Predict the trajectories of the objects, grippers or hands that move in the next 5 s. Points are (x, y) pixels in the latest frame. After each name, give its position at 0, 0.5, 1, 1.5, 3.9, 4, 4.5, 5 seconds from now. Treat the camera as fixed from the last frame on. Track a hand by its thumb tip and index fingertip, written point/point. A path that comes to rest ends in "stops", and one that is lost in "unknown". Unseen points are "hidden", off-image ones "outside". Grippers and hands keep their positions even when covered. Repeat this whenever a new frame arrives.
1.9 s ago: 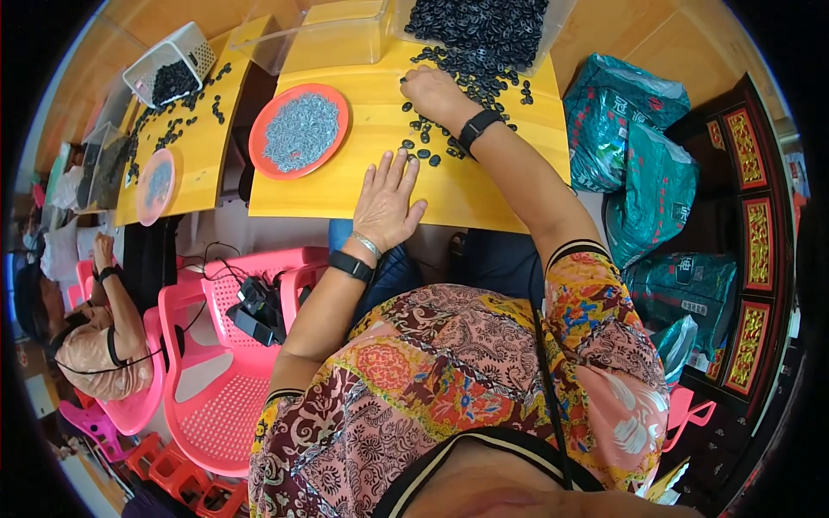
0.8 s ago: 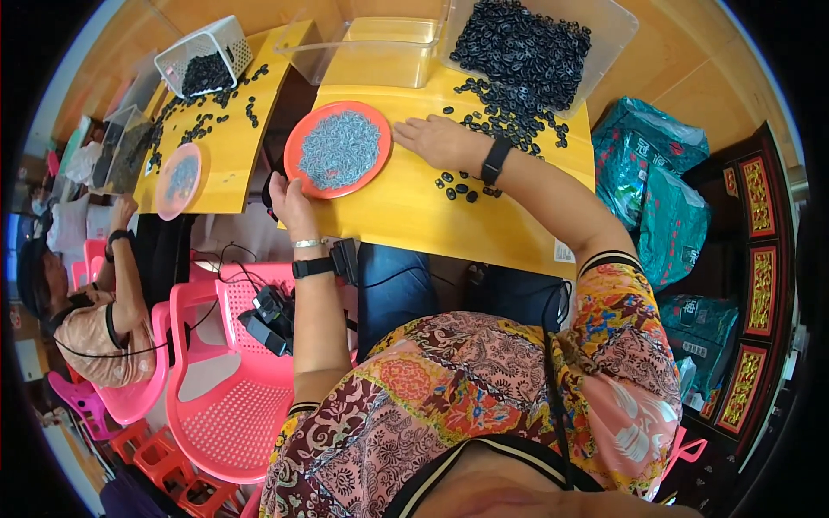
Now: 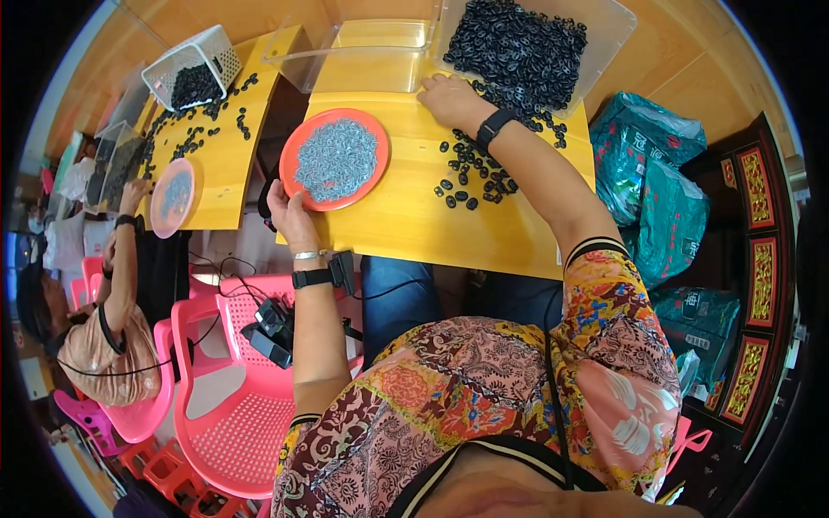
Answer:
left hand: (298, 191)/(280, 178) (297, 191)/(283, 176) (294, 189)/(281, 175) (296, 186)/(283, 173) (300, 180)/(284, 169) (299, 181)/(284, 170) (338, 183)/(334, 171) (417, 236)/(428, 242)
right hand: (436, 102)/(425, 97) (427, 103)/(427, 101) (461, 131)/(461, 131) (422, 152)/(420, 151) (464, 99)/(461, 97) (463, 96)/(461, 93) (478, 162)/(477, 164) (433, 240)/(429, 237)

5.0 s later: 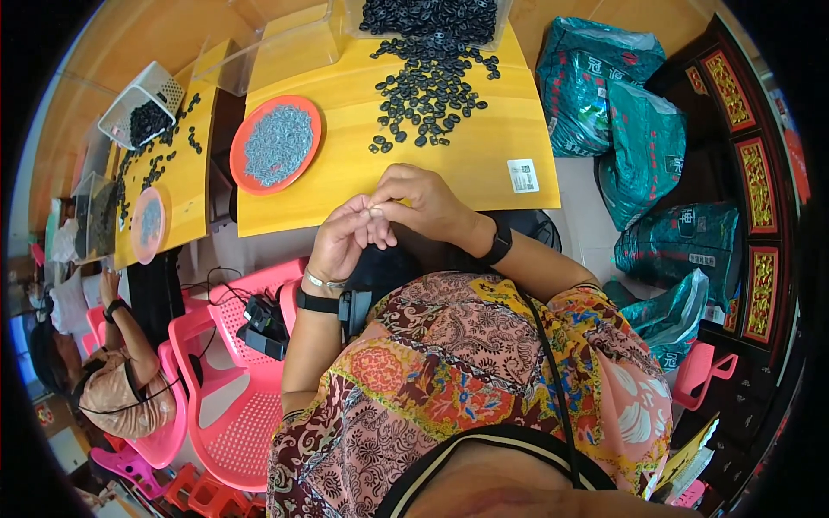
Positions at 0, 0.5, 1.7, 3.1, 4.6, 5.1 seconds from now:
left hand: (367, 209)/(381, 212) (375, 222)/(388, 225) (380, 207)/(384, 213) (372, 129)/(372, 126) (363, 146)/(357, 139) (385, 147)/(388, 161)
right hand: (382, 209)/(378, 207) (383, 226)/(384, 223) (390, 133)/(389, 134) (410, 102)/(401, 102) (388, 102)/(394, 102) (388, 145)/(392, 143)

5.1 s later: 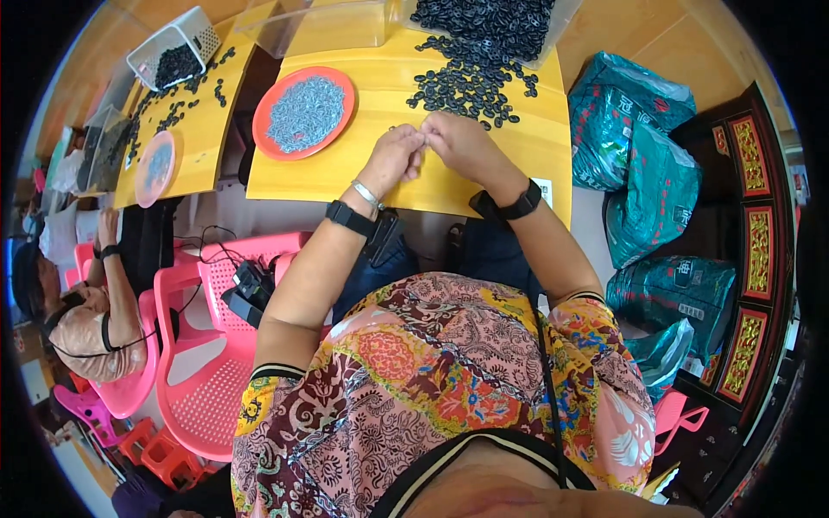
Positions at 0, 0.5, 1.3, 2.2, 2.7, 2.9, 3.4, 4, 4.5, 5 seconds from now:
black oval plastic piece: (392, 128) (392, 128) (392, 128) (392, 128) (392, 128) (392, 128) hidden hidden (398, 175) (395, 187)
left hand: (420, 135)/(421, 150) (417, 161)/(423, 171) (412, 161)/(414, 173) (414, 164)/(414, 172) (410, 162)/(409, 171) (397, 160)/(400, 169) (381, 165)/(384, 172) (384, 160)/(390, 168) (399, 175)/(404, 183) (390, 181)/(397, 190)
right hand: (426, 134)/(429, 133) (425, 165)/(424, 161) (423, 159)/(428, 161) (422, 165)/(423, 161) (422, 164)/(421, 159) (427, 144)/(427, 141) (402, 120)/(407, 118) (400, 135)/(398, 134) (402, 171)/(397, 165) (405, 186)/(397, 176)

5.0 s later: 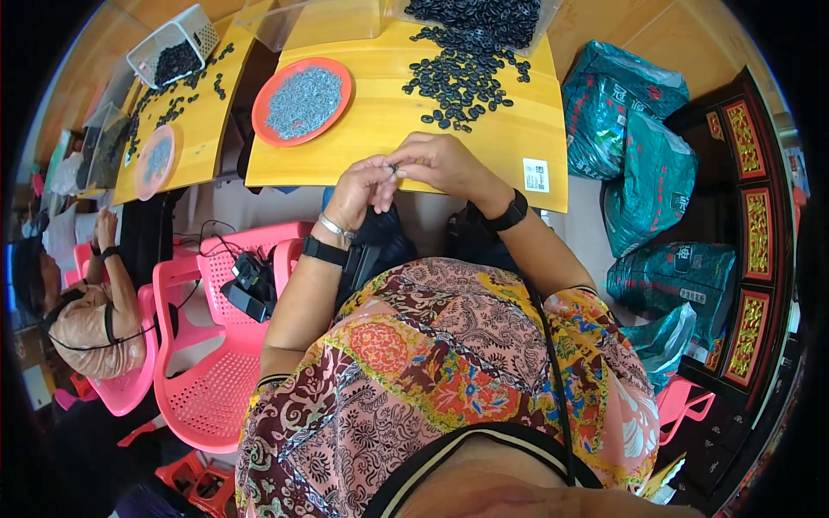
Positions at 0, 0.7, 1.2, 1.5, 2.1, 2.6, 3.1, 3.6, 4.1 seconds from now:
black oval plastic piece: (392, 170) (395, 171) (384, 177) (377, 173) (377, 174) (386, 172) (384, 169) (397, 151) (396, 152)
left hand: (387, 165)/(395, 174) (392, 169)/(397, 180) (378, 174)/(382, 184) (370, 169)/(375, 180) (371, 171)/(378, 180) (380, 170)/(385, 178) (379, 166)/(385, 174) (393, 155)/(400, 163) (393, 157)/(398, 166)
right hand: (402, 169)/(394, 160) (402, 166)/(404, 168) (434, 142)/(434, 142) (475, 130)/(478, 130) (450, 107)/(455, 110) (439, 104)/(446, 103) (435, 91)/(436, 91) (419, 126)/(414, 131) (405, 142)/(401, 147)

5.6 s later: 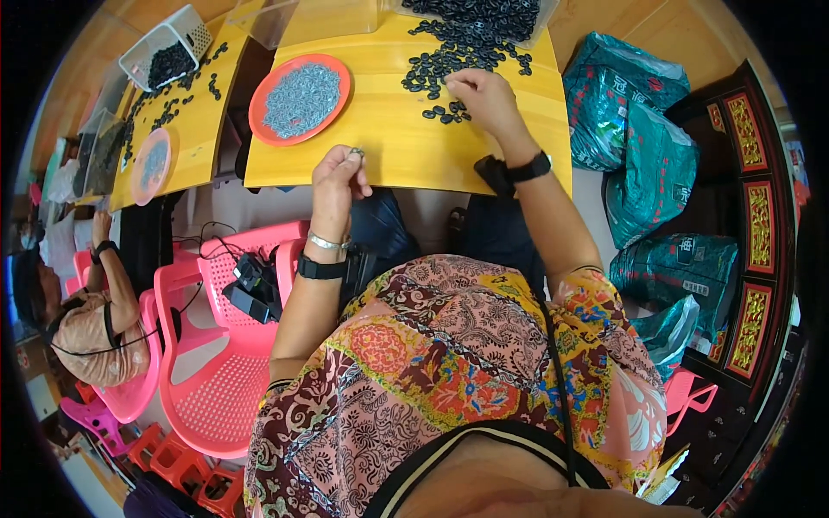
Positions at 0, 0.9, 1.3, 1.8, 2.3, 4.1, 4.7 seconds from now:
black oval plastic piece: (356, 153) (365, 149) (367, 141) (361, 143) (362, 145) (385, 160) (373, 153)
black oval plastic piece: hidden (427, 95) (391, 130) (381, 143) (379, 148) (400, 150) (400, 148)
left hand: (356, 154)/(362, 165) (362, 150)/(369, 161) (362, 143)/(374, 151) (354, 146)/(368, 153) (355, 148)/(368, 156) (382, 163)/(384, 178) (368, 154)/(375, 164)
right hand: (447, 88)/(445, 84) (432, 98)/(420, 90) (400, 131)/(384, 118) (389, 149)/(374, 134) (389, 153)/(378, 144) (401, 144)/(393, 144) (402, 138)/(392, 138)

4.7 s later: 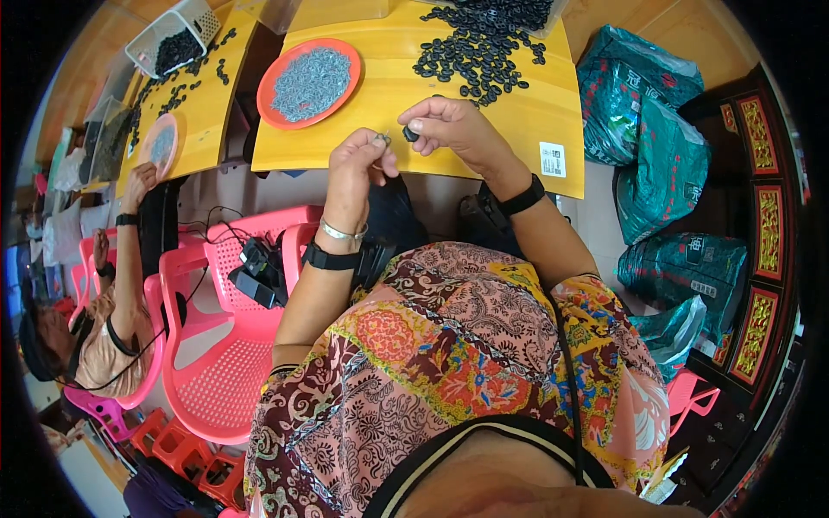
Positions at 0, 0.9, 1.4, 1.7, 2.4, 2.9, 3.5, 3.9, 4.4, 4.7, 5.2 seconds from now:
black oval plastic piece: (383, 139) (370, 115) (381, 123) (382, 122) (374, 92) (379, 96) (374, 105) (385, 130) (394, 135) stops
black oval plastic piece: (411, 133) hidden hidden hidden (371, 127) (376, 137) (391, 125) (408, 117) (408, 120) (405, 127) (399, 131)
left hand: (378, 139)/(385, 150) (365, 119)/(370, 125) (379, 128)/(376, 131) (380, 127)/(381, 136) (373, 96)/(381, 104) (376, 99)/(380, 102) (373, 109)/(379, 116) (380, 131)/(385, 143) (392, 138)/(393, 153) stops
right hand: (413, 124)/(403, 124) (384, 150)/(381, 157) (386, 160)/(391, 170) (388, 161)/(396, 167) (439, 97)/(437, 99) (393, 142)/(386, 127) (399, 129)/(391, 119) (417, 121)/(408, 109) (418, 123)/(408, 116) (418, 125)/(406, 119) (408, 135)/(400, 126)

